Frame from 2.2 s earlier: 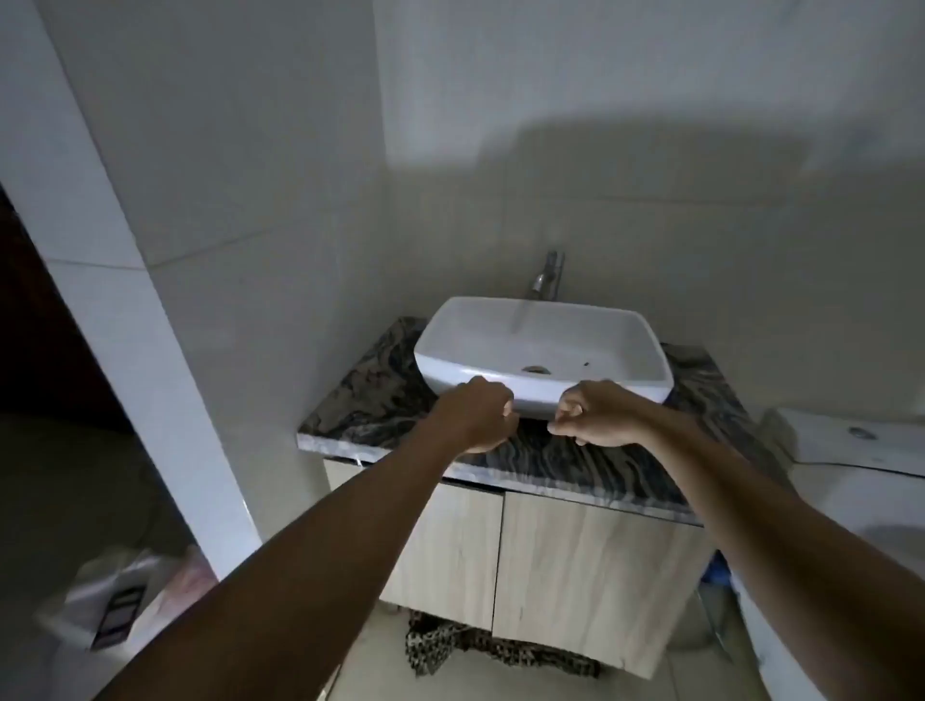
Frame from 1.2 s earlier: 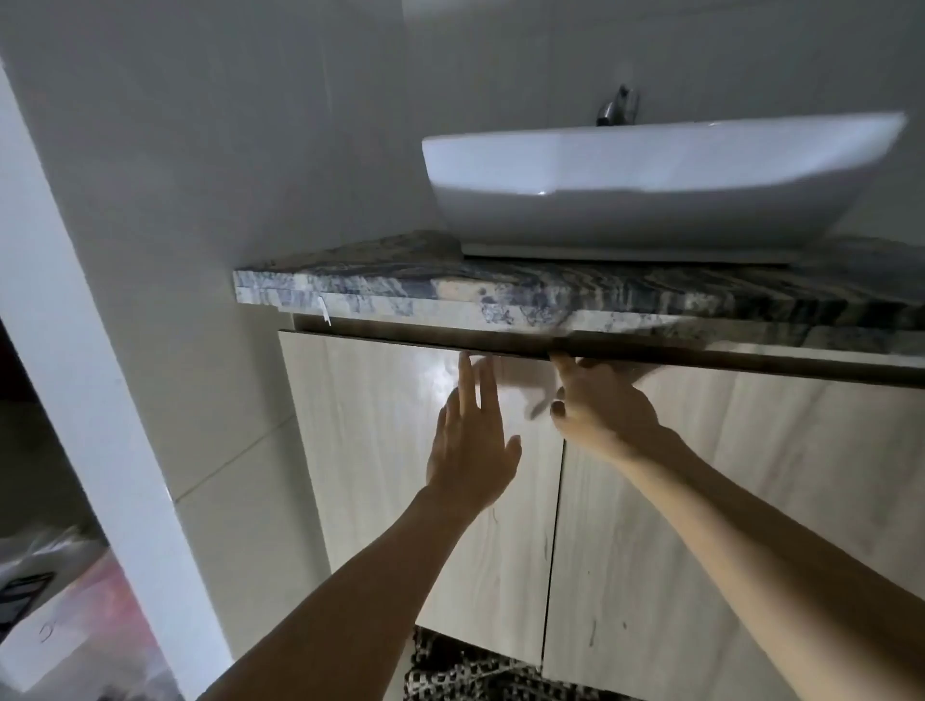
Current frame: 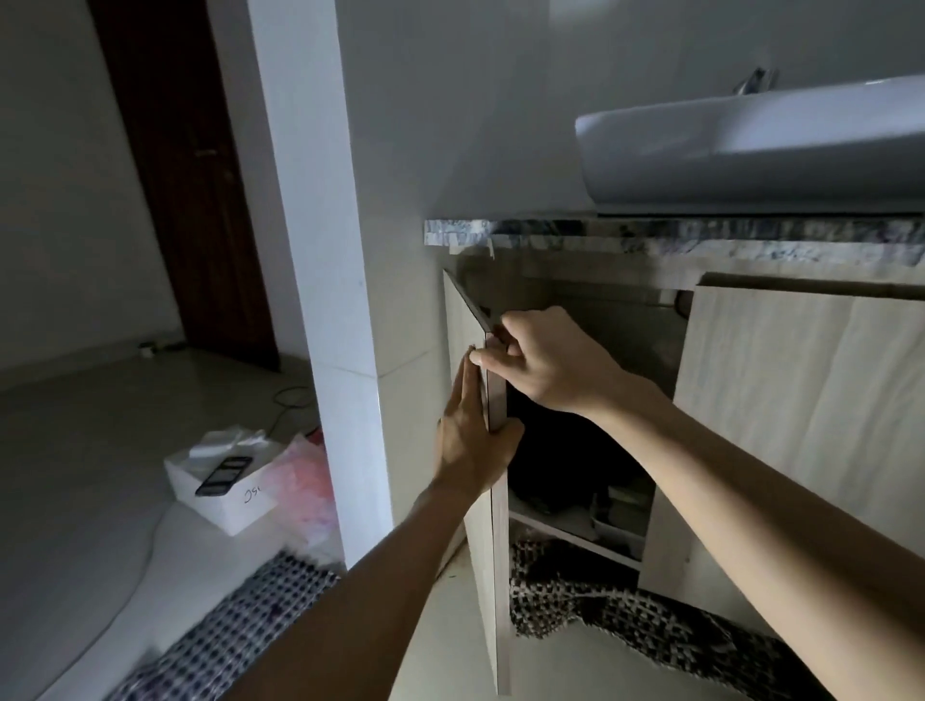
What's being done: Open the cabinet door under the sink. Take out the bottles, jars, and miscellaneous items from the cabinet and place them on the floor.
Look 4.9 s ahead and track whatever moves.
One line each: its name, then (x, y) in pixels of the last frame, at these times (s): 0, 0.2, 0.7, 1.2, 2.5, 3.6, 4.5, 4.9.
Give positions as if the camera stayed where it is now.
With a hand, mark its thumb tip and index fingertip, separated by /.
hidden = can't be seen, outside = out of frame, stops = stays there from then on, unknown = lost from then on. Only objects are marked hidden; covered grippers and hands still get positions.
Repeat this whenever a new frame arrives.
light wood cabinet door: (480, 484) (451, 482) (411, 466) (456, 521) stops
light wood cabinet door: (795, 463) (795, 463) (795, 463) (795, 463) (830, 503) outside outside outside
left hand: (514, 417)/(484, 346) (453, 413)/(432, 363) (359, 406)/(343, 437) (510, 366)/(453, 299) (737, 440)/(715, 461) outside (743, 588)/(727, 569) (791, 530)/(793, 521)
right hand: (470, 352)/(511, 356) (411, 354)/(453, 354) (376, 415)/(373, 348) (646, 365)/(651, 319) (760, 317)/(788, 318) outside (849, 593)/(854, 584) (837, 493)/(855, 488)

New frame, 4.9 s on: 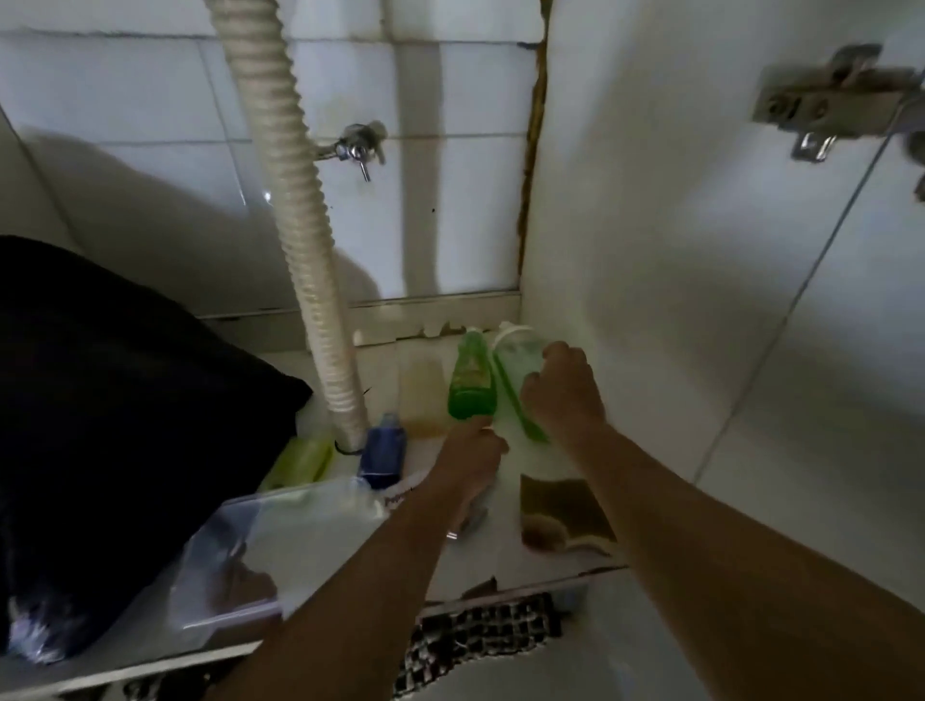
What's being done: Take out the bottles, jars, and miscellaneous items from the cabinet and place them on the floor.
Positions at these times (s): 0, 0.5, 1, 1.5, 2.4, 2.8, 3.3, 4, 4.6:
large pump bottle of green soap: (520, 376) (524, 384) (522, 382) (440, 541) outside outside outside stops
green dish soap bottle: (471, 379) (471, 379) (471, 379) (471, 379) (471, 379) (471, 379) (471, 379) (468, 382) (491, 398)
left hand: (497, 447)/(497, 427) (507, 403)/(507, 392) (496, 375)/(501, 373) (466, 472)/(474, 463) outside outside outside (435, 399)/(409, 381) (450, 382)/(403, 369)
right hand: (534, 371)/(547, 353) (511, 365)/(540, 387) (513, 365)/(534, 397) (476, 526)/(500, 479) outside outside (626, 614)/(599, 589) (471, 380)/(482, 384) (487, 421)/(506, 394)

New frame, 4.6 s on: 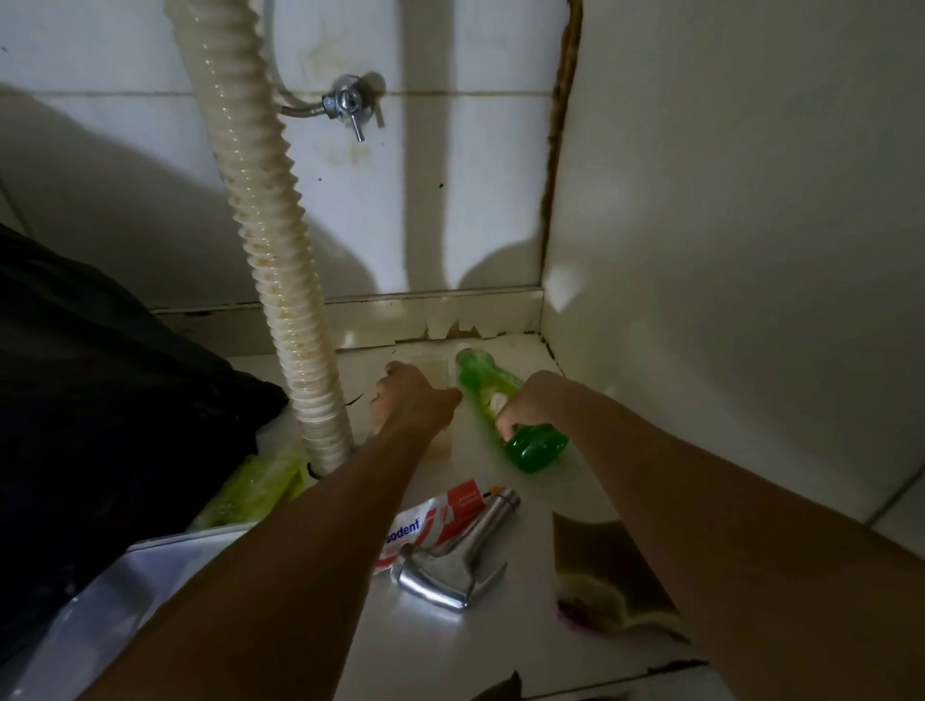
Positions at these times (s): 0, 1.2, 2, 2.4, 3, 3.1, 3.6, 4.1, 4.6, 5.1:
green dish soap bottle: (509, 411) outside outside outside outside stops
pale yellow square pump bottle: (423, 393) outside outside outside outside stops
small yellow-green pump bottle: (256, 489) (256, 489) (256, 489) (256, 489) (256, 489) (256, 489) (256, 489) (278, 467) (262, 471) (137, 424)
small blue pump bottle: (365, 476) (365, 476) (365, 476) (365, 476) (365, 476) (365, 476) (365, 476) (363, 491) (413, 438) outside
right hand: (504, 440)/(527, 406) outside outside outside outside unknown

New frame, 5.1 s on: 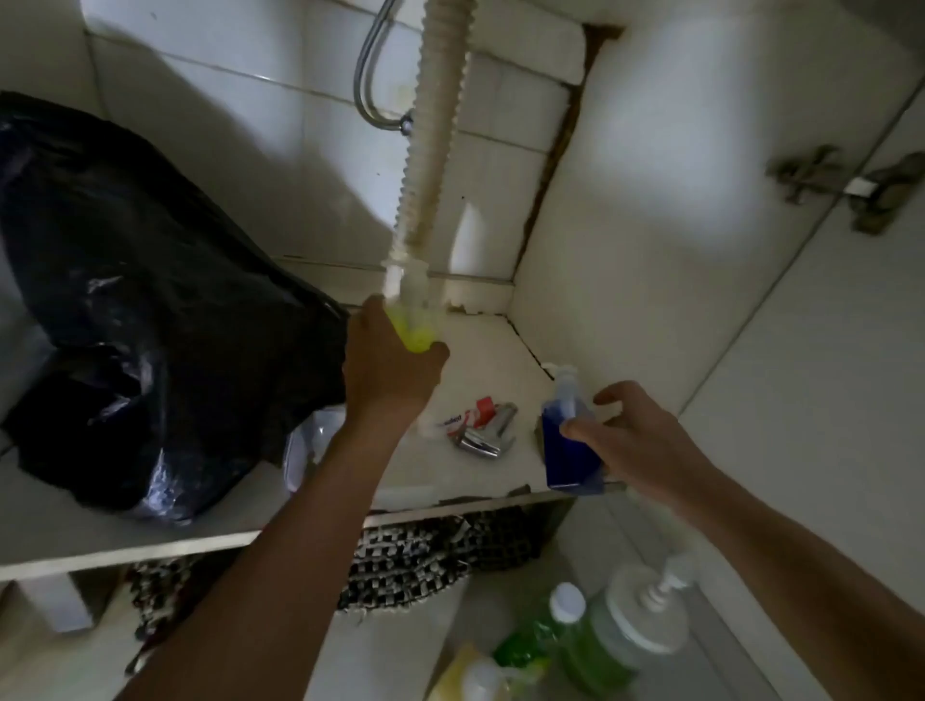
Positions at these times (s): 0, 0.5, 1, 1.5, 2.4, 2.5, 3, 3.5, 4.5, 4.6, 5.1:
small yellow-green pump bottle: (412, 318) (459, 496) outside outside outside outside outside stops
small blue pump bottle: (569, 441) (526, 488) (498, 674) outside (455, 697) (457, 698) (459, 691) stops
clear plastic container: (361, 455) (361, 455) (361, 455) (361, 455) (361, 455) (361, 455) (361, 455) (369, 452) (505, 543) (520, 632) outside
brown and pink sponge: (575, 441) (575, 441) (575, 441) (575, 441) (575, 441) (575, 441) (575, 441) (563, 443) (621, 545) (649, 592) outside
left hand: (441, 341)/(398, 303) (503, 497)/(475, 448) outside outside outside outside (387, 545)/(390, 524) (389, 474)/(398, 465) (529, 534)/(507, 531) (558, 593)/(533, 599) outside
right hand: (561, 416)/(585, 394) (537, 478)/(537, 467) (492, 681)/(522, 679) outside outside/(476, 667) outside/(482, 697) (547, 488)/(537, 493) (582, 454)/(585, 444) (656, 550)/(659, 552) (682, 595)/(685, 598) outside

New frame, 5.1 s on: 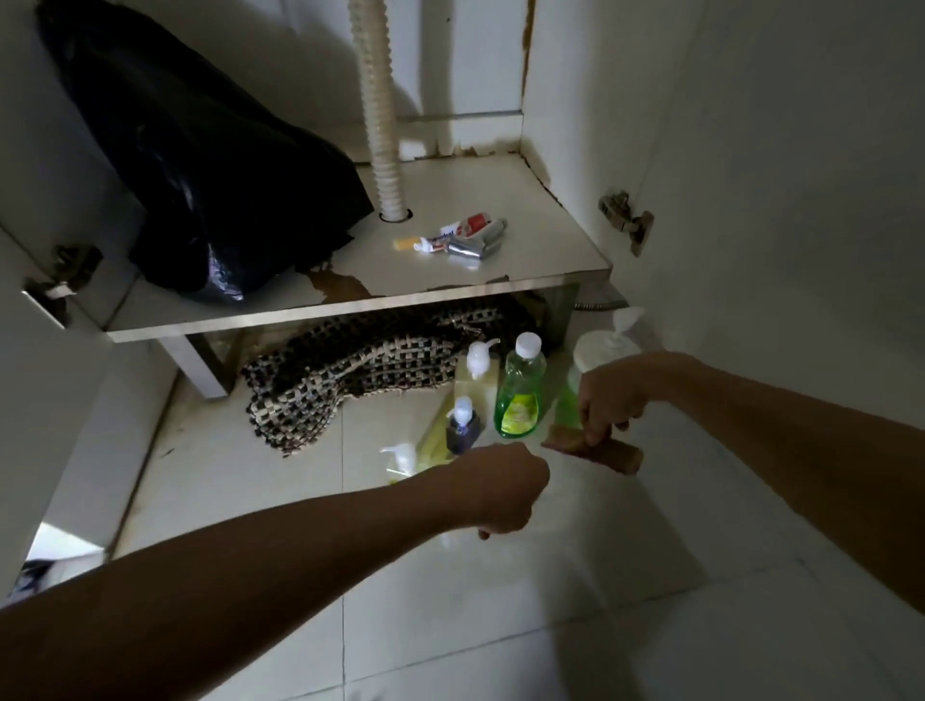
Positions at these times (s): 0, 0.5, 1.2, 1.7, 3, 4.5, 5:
clear plastic container: (477, 517) (499, 537) hidden hidden hidden (519, 552) (519, 552)
brown and pink sponge: (593, 449) (574, 493) hidden hidden hidden (572, 491) (572, 491)
red-white toothpaste tube with toothbrush: (452, 233) (452, 233) (452, 233) (450, 232) (412, 257) (411, 532) (417, 519)
chrome sprayer head: (477, 241) (477, 241) (477, 241) (464, 243) (457, 263) (456, 498) (478, 493)
left hand: (504, 497)/(508, 510) (481, 565)/(483, 565) (408, 259)/(407, 248) (430, 235)/(420, 233) (399, 297)/(383, 292) (448, 551)/(424, 550) (326, 418)/(314, 427)
right hand: (585, 439)/(597, 435) (566, 498)/(577, 500) (481, 264)/(480, 272) (470, 245)/(468, 231) (472, 281)/(463, 267) (470, 483)/(467, 477) (410, 414)/(407, 419)

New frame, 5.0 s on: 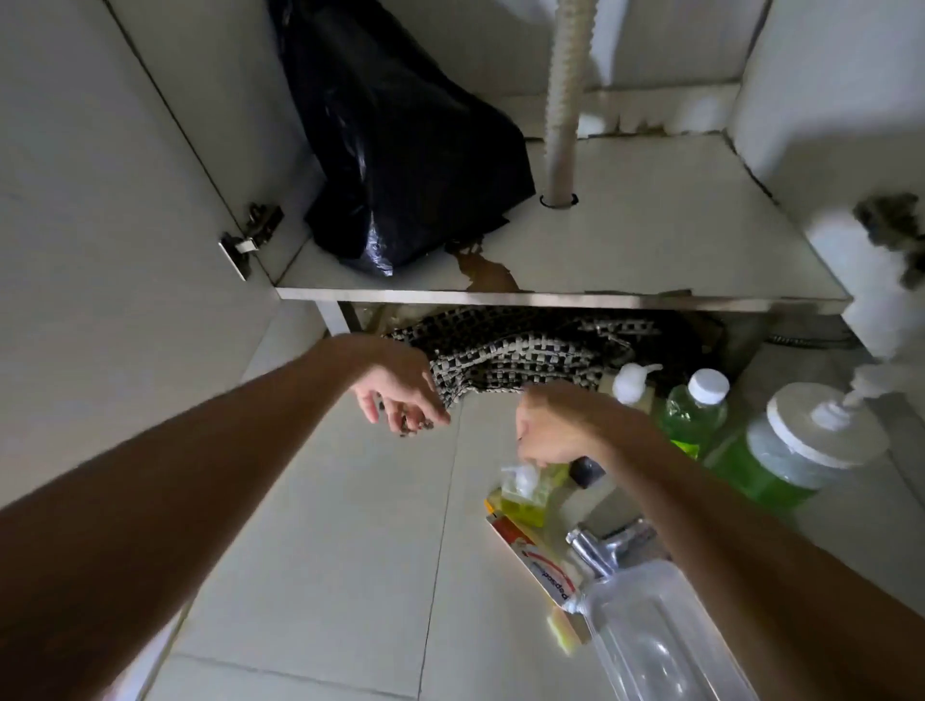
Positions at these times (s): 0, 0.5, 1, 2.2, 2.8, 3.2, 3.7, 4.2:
large black plastic bag: (405, 145) (384, 128) (380, 125) (338, 515) (328, 539) (323, 689) outside outside
small black plastic bag: hidden hidden hidden (415, 191) (314, 243) (321, 452) (332, 580) (332, 578)
left hand: (453, 424)/(438, 427) (379, 102)/(361, 125) (383, 139)/(385, 124) (240, 460)/(228, 446) (256, 451)/(207, 434) (228, 509)/(246, 453) (255, 560)/(245, 541) (370, 626)/(338, 585)
right hand: (543, 440)/(537, 443) (418, 159)/(467, 154) (441, 122)/(450, 170) (418, 227)/(438, 200) (343, 278)/(349, 237) (347, 563)/(323, 541) (400, 698)/(377, 681) (537, 657)/(509, 613)

